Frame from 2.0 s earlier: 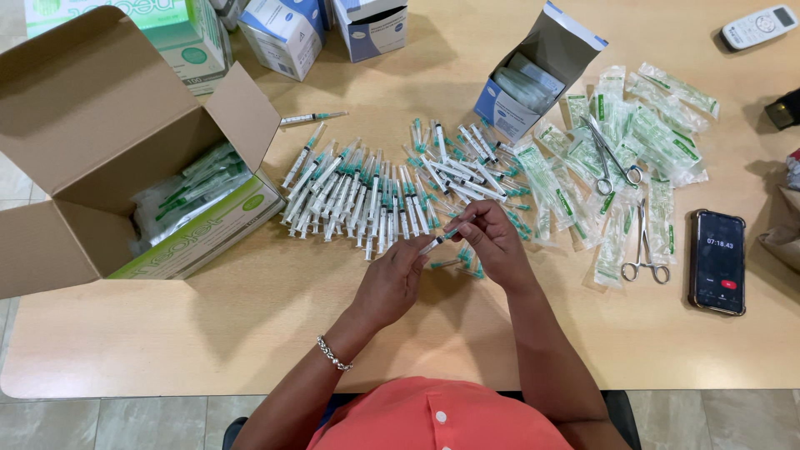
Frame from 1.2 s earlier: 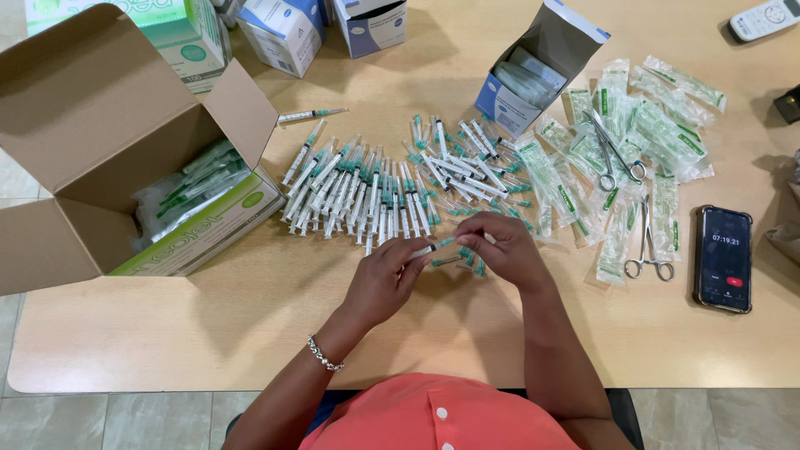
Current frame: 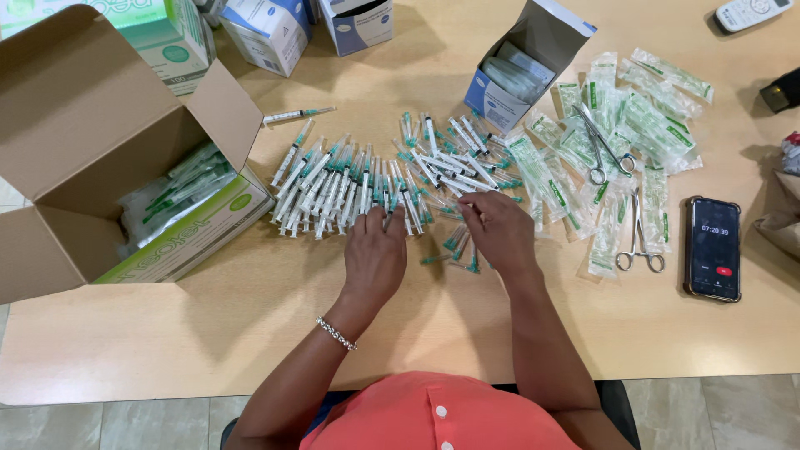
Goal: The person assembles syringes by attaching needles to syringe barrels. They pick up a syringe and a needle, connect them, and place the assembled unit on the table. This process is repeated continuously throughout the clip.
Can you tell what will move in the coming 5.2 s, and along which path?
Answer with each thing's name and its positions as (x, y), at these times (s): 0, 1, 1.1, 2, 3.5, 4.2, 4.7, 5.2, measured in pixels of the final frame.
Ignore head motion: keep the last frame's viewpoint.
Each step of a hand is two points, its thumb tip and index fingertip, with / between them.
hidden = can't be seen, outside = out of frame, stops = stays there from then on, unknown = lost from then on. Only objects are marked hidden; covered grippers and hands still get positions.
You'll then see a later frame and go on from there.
clear syringe barrel with white plunger: (431, 134) (431, 134) (431, 134) (431, 201) (414, 228) (394, 214) (399, 233) hidden
capped needle with green hub: hidden (468, 204) (469, 203) (484, 190) (436, 221) (388, 185) (399, 198) hidden
left hand: (399, 228)/(399, 209) (375, 131)/(369, 125) (404, 131)/(391, 130) (421, 214)/(428, 200) (408, 234)/(424, 219) (377, 221)/(389, 196) (375, 213)/(377, 202) (432, 258)/(429, 257)
right hand: (460, 207)/(460, 200) (466, 200)/(465, 197) (467, 200)/(467, 198) (484, 191)/(503, 170) (443, 220)/(439, 218) (456, 206)/(459, 184) (467, 189)/(465, 181) (456, 186)/(459, 178)

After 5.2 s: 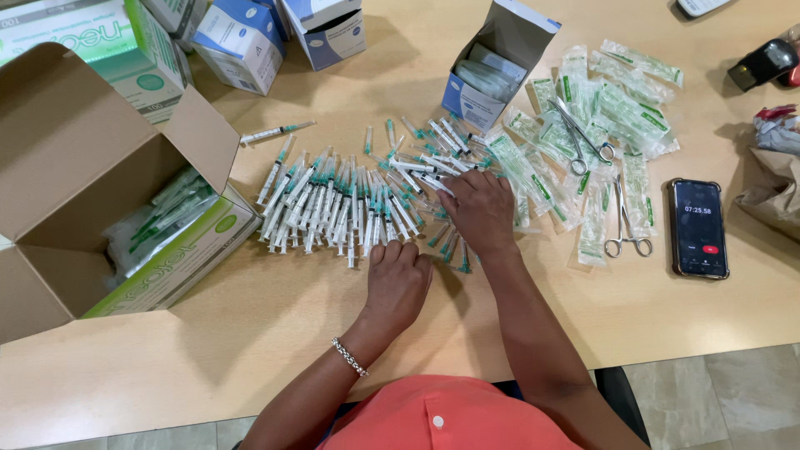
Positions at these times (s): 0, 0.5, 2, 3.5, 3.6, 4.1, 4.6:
clear syringe barrel with white plunger: (438, 185) (461, 183) (386, 220) (375, 248) (391, 255) (383, 231) hidden
capped needle with green hub: hidden hidden (420, 227) (362, 230) (362, 226) (361, 209) hidden
left hand: (424, 264)/(420, 264) (418, 255)/(422, 237) (392, 214)/(391, 218) (353, 224)/(367, 219) (346, 226)/(350, 216) (344, 244)/(355, 244) (384, 217)/(363, 182)
right hand: (442, 191)/(444, 184) (468, 194)/(465, 177) (433, 231)/(425, 219) (384, 273)/(378, 265) (385, 258)/(382, 247) (406, 205)/(410, 199) (397, 201)/(399, 194)

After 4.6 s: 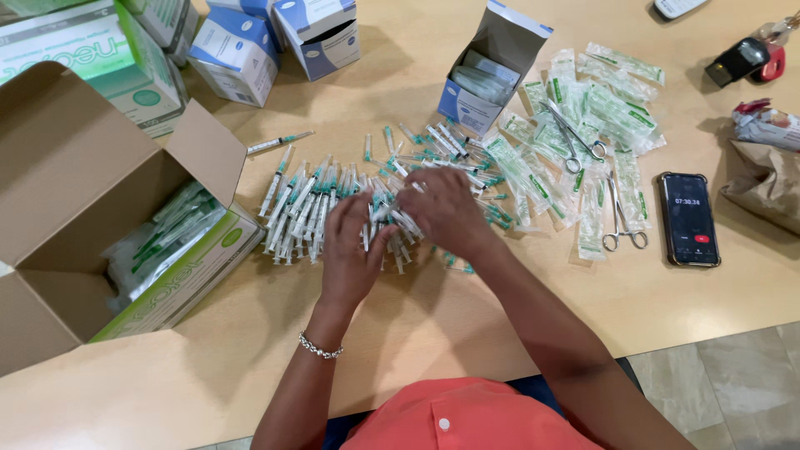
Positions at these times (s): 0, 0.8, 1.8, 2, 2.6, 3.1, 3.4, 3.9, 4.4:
clear syringe barrel with white plunger: (412, 189) (376, 221) (379, 223) (379, 226) (380, 239) (362, 222) hidden hidden hidden
capped needle with green hub: hidden (429, 215) (413, 207) (409, 210) (408, 227) (363, 200) hidden hidden hidden
clear syringe barrel with white plunger: hidden hidden hidden hidden hidden hidden (429, 162) (405, 183) (323, 205)
left hand: (391, 222)/(369, 189) (365, 232)/(370, 214) (364, 233)/(373, 218) (365, 234)/(374, 220) (386, 240)/(381, 232) (363, 230)/(364, 224) (376, 236)/(366, 230) (375, 232)/(360, 210) (318, 223)/(319, 203)
right hand: (402, 206)/(403, 199) (434, 221)/(436, 209) (427, 201)/(431, 194) (422, 202)/(423, 195) (415, 218)/(409, 218) (435, 190)/(434, 182) (427, 160)/(423, 158) (406, 193)/(420, 185) (365, 150)/(367, 148)

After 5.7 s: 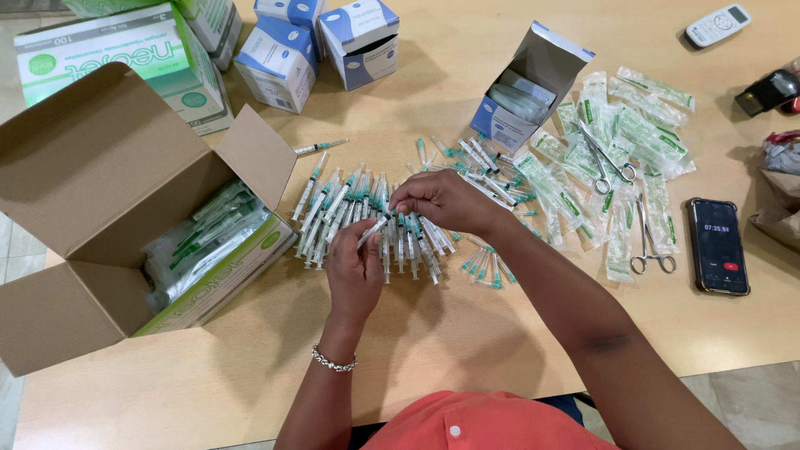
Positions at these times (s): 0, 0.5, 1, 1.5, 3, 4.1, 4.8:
clear syringe barrel with white plunger: (372, 230) (390, 226) hidden hidden hidden hidden hidden
clear syringe barrel with white plunger: hidden hidden (431, 168) (420, 196) (442, 230) (421, 239) hidden
capped needle with green hub: hidden hidden hidden hidden (410, 239) (411, 210) hidden
left hand: (373, 233)/(373, 219) (389, 240)/(394, 218) (386, 240)/(381, 230) (413, 242)/(383, 213) (397, 243)/(407, 235) (407, 268)/(403, 247) (457, 280)/(445, 241)
right hand: (395, 206)/(392, 207) (414, 190)/(403, 190) (429, 170)/(429, 165) (422, 202)/(420, 190) (449, 226)/(441, 219) (420, 260)/(421, 227) (448, 211)/(444, 209)

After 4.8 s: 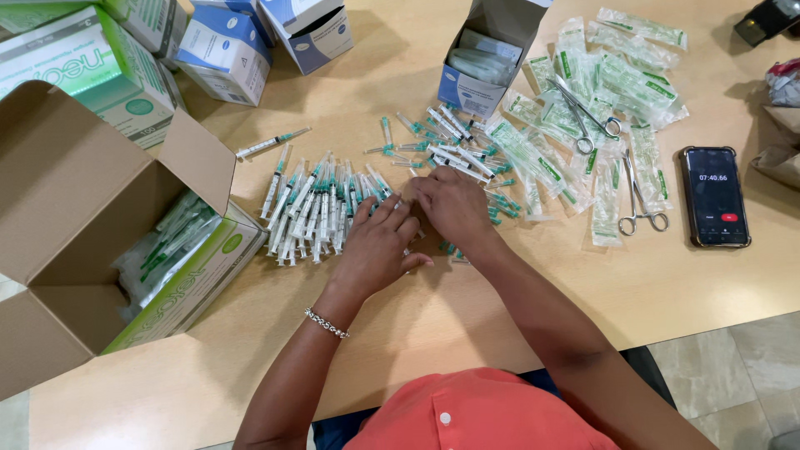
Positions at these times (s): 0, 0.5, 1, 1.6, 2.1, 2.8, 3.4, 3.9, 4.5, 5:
clear syringe barrel with white plunger: hidden hidden hidden (407, 231) (396, 249) (364, 272) (379, 275) (418, 288) (375, 225) hidden
capped needle with green hub: hidden hidden hidden hidden (436, 195) (414, 238) (413, 248) (431, 274) (366, 196) hidden
left hand: (431, 262)/(416, 223) (434, 247)/(419, 220) (434, 238)/(421, 224) (399, 248)/(397, 237) (388, 265)/(386, 257) (381, 263)/(369, 262) (395, 267)/(392, 255) (442, 312)/(423, 312) (374, 244)/(372, 221) (401, 245)/(384, 231)
right hand: (418, 191)/(415, 189) (450, 197)/(450, 193) (469, 177)/(472, 166) (449, 197)/(447, 190) (442, 202)/(435, 189) (427, 232)/(422, 229) (425, 233)/(416, 231) (428, 265)/(428, 272) (438, 191)/(439, 178) (449, 192)/(453, 188)

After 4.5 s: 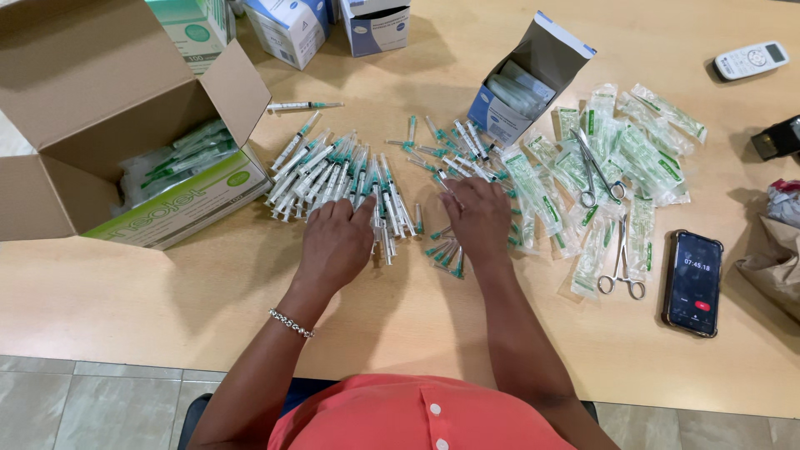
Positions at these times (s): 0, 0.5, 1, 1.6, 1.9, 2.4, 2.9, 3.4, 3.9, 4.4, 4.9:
clear syringe barrel with white plunger: (449, 190) (444, 194) (440, 194) (405, 214) (403, 222) (404, 229) (393, 232) (397, 239) (366, 210) hidden hidden
capped needle with green hub: hidden hidden hidden (423, 198) (436, 198) (429, 218) (419, 228) (417, 234) (366, 183) hidden hidden
clear syringe barrel with white plunger: (482, 174) (482, 174) (482, 174) (482, 174) (482, 174) (482, 174) (482, 174) (482, 174) (488, 179) (419, 213) (318, 225)
left hand: (367, 224)/(372, 201) (391, 229)/(380, 212) (433, 209)/(426, 208) (382, 194)/(398, 200) (406, 222)/(410, 216) (406, 233)/(410, 218) (398, 235)/(401, 222) (400, 241)/(403, 230) (355, 194)/(359, 186) (413, 228)/(396, 192) (324, 233)/(306, 231)
right hand: (442, 195)/(446, 183) (451, 200)/(456, 197) (451, 201)/(448, 191) (441, 205)/(432, 196) (454, 197)/(441, 193) (452, 209)/(436, 208) (432, 221)/(424, 219) (424, 230)/(419, 233) (491, 189)/(499, 176) (436, 209)/(435, 206) (424, 216)/(429, 201)

